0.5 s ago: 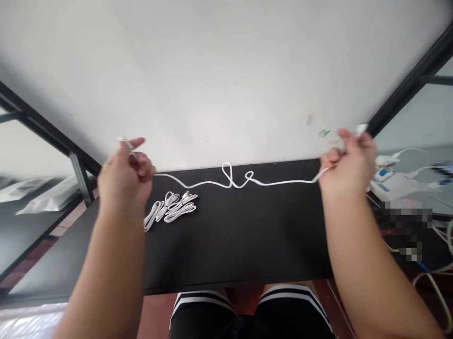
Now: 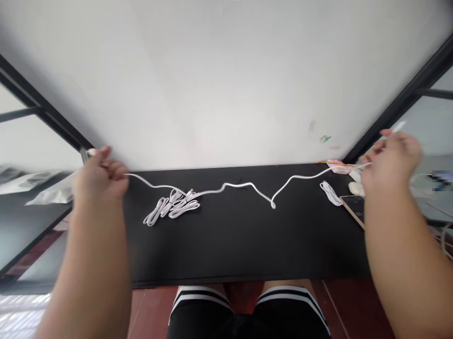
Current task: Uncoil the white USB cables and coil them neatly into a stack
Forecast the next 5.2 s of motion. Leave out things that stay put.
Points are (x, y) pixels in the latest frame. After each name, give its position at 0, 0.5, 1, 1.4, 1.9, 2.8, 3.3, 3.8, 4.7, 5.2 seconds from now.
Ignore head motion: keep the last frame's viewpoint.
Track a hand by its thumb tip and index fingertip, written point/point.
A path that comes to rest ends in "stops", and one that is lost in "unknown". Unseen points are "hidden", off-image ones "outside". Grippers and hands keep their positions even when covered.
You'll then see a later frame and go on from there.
white USB cable: (246, 186) (253, 200) (248, 204) (250, 204) (244, 197) (248, 205) (250, 203) (256, 200) (236, 187) (235, 186)
right hand: (388, 131)/(384, 134) (272, 159)/(270, 161) (252, 177)/(247, 185) (253, 177)/(247, 184) (250, 181)/(247, 180) (249, 183)/(251, 183) (269, 168)/(266, 166) (264, 182)/(268, 185) (264, 178)/(270, 182) (288, 166)/(289, 178)

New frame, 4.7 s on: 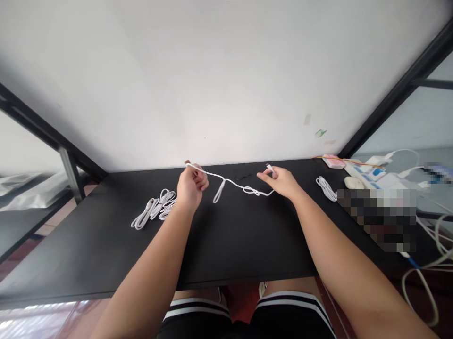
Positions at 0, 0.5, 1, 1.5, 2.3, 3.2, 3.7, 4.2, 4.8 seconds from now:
white USB cable: (229, 185) (229, 184) (221, 205) (227, 180) (263, 180) (246, 188) (227, 205) (244, 201) (240, 186)
left hand: (200, 165)/(197, 176) (165, 163)/(167, 175) (194, 158)/(187, 175) (188, 157)/(184, 176) (222, 185)/(212, 182) (226, 180)/(208, 182) (206, 169)/(217, 175) (242, 200)/(230, 194) (241, 193)/(222, 191)
right hand: (259, 175)/(265, 179) (283, 162)/(285, 174) (255, 212)/(263, 213) (275, 160)/(270, 165) (336, 152)/(321, 152) (303, 149)/(294, 152) (264, 163)/(258, 171) (276, 156)/(272, 165) (272, 157)/(267, 165)

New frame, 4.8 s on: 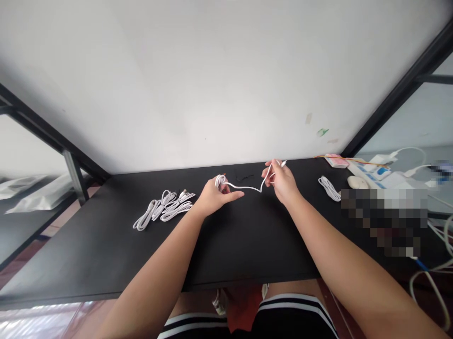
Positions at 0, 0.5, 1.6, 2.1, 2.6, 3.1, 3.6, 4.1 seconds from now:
white USB cable: (241, 187) (224, 185) (230, 180) (233, 188) (236, 185) (234, 190) (238, 194) (244, 191)
left hand: (241, 194)/(223, 192) (228, 177)/(223, 181) (237, 183)/(231, 183) (244, 185)/(238, 189) (251, 191)/(250, 187) (239, 197)/(235, 202) (242, 197)/(241, 199) (245, 196)/(241, 204)
right hand: (273, 157)/(268, 166) (245, 180)/(240, 184) (253, 171)/(245, 178) (240, 180)/(233, 189) (243, 178)/(238, 182) (231, 189)/(229, 179) (238, 183)/(244, 191) (238, 186)/(243, 192)

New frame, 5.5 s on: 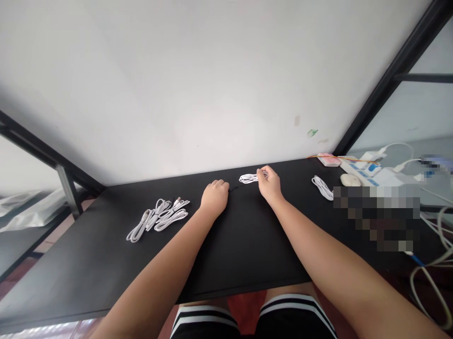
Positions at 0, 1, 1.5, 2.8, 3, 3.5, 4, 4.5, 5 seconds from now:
white USB cable: (252, 178) (249, 179) (250, 178) (236, 180) (234, 181) (236, 182) (240, 184) (239, 191) (239, 192)
black twist tie: (234, 188) hidden hidden (234, 186) (233, 187) (235, 198) (235, 200) (230, 196) (231, 189)
left hand: (228, 188)/(227, 191) (235, 197)/(235, 201) (236, 197)/(237, 199) (235, 185)/(234, 186) (236, 185)/(233, 187) (231, 189)/(223, 182) (230, 196)/(233, 194) (226, 192)/(229, 195) (229, 187)/(230, 191)

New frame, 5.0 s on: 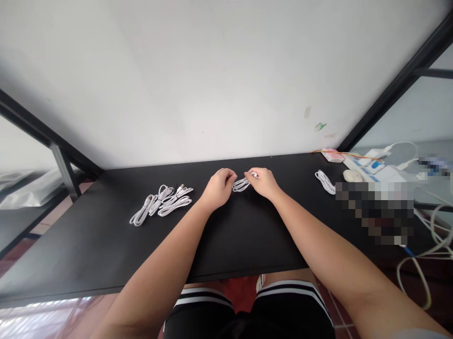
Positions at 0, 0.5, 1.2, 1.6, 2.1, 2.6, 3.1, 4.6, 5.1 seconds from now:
white USB cable: (244, 182) (239, 179) (239, 177) (239, 175) (238, 175) (244, 175) (243, 178) (239, 171) (238, 176)
left hand: (235, 176)/(236, 180) (232, 166)/(239, 177) (245, 180)/(246, 183) (238, 169)/(240, 188) (240, 171)/(237, 184) (242, 184)/(243, 172) (247, 187)/(244, 175) (244, 185)/(240, 167) (241, 176)/(240, 175)
right hand: (245, 173)/(246, 180) (243, 169)/(243, 177) (244, 168)/(242, 174) (245, 167)/(241, 172) (242, 170)/(239, 174) (248, 165)/(251, 175) (248, 168)/(250, 173) (244, 169)/(242, 173) (241, 173)/(238, 177)

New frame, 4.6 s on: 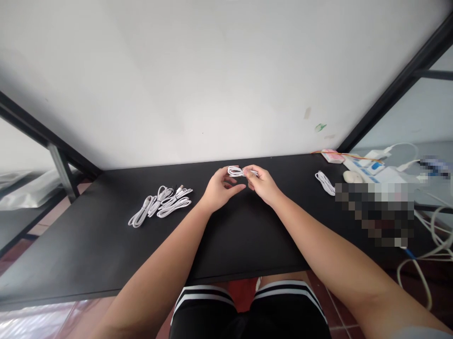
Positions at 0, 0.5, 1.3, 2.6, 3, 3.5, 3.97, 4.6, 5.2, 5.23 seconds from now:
white USB cable: (239, 171) (238, 176) (245, 195) (246, 183) (242, 176) (237, 175) (242, 178) (242, 175) (244, 181) (244, 182)
black twist tie: hidden hidden hidden (242, 182) (237, 176) (234, 174) (239, 177) (237, 175) (241, 179) (242, 180)
left hand: (244, 186)/(240, 167) (241, 177)/(240, 176) (249, 189)/(247, 190) (244, 178)/(242, 178) (236, 172)/(233, 172) (234, 171)/(230, 171) (239, 176)/(238, 176) (238, 175)/(235, 177) (241, 178)/(240, 178) (241, 178)/(240, 179)
right hand: (244, 170)/(242, 173) (241, 174)/(238, 178) (239, 175)/(243, 188) (243, 170)/(242, 185) (255, 178)/(247, 181) (239, 184)/(235, 168) (240, 172)/(242, 186) (243, 172)/(241, 176) (241, 172)/(244, 184) (241, 173)/(244, 185)

